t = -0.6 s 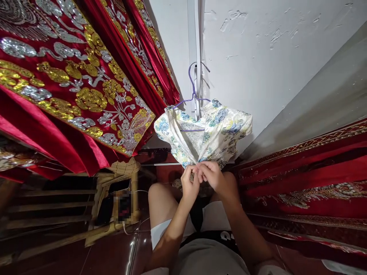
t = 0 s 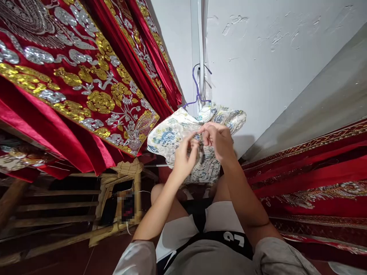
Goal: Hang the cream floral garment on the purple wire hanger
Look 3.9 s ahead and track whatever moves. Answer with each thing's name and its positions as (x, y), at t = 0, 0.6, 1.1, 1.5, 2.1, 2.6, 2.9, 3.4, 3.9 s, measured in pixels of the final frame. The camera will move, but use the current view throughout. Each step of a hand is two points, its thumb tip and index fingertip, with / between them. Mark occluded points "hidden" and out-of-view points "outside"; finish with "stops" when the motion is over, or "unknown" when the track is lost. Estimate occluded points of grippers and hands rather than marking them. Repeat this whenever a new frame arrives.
cream floral garment: (195, 141) (195, 139) (214, 142) (212, 161) (213, 176) (194, 172) (192, 168) (197, 159) (202, 161)
purple wire hanger: (198, 100) (196, 106) (193, 112) (204, 113) (204, 113) (204, 113) (204, 113) (204, 113) (206, 116)
left hand: (197, 146)/(198, 136) (147, 118)/(151, 117) (178, 155)/(176, 157) (197, 157)/(199, 160) (202, 191)/(198, 192) (174, 175)/(173, 182) (163, 166)/(164, 168) (164, 141)/(159, 149) (170, 127)/(172, 118)
right hand: (204, 125)/(200, 134) (203, 146)/(203, 154) (208, 166)/(207, 174) (211, 155)/(210, 164) (225, 154)/(223, 151) (209, 139)/(200, 129) (216, 143)/(215, 144) (218, 143)/(223, 145) (231, 137)/(236, 114)

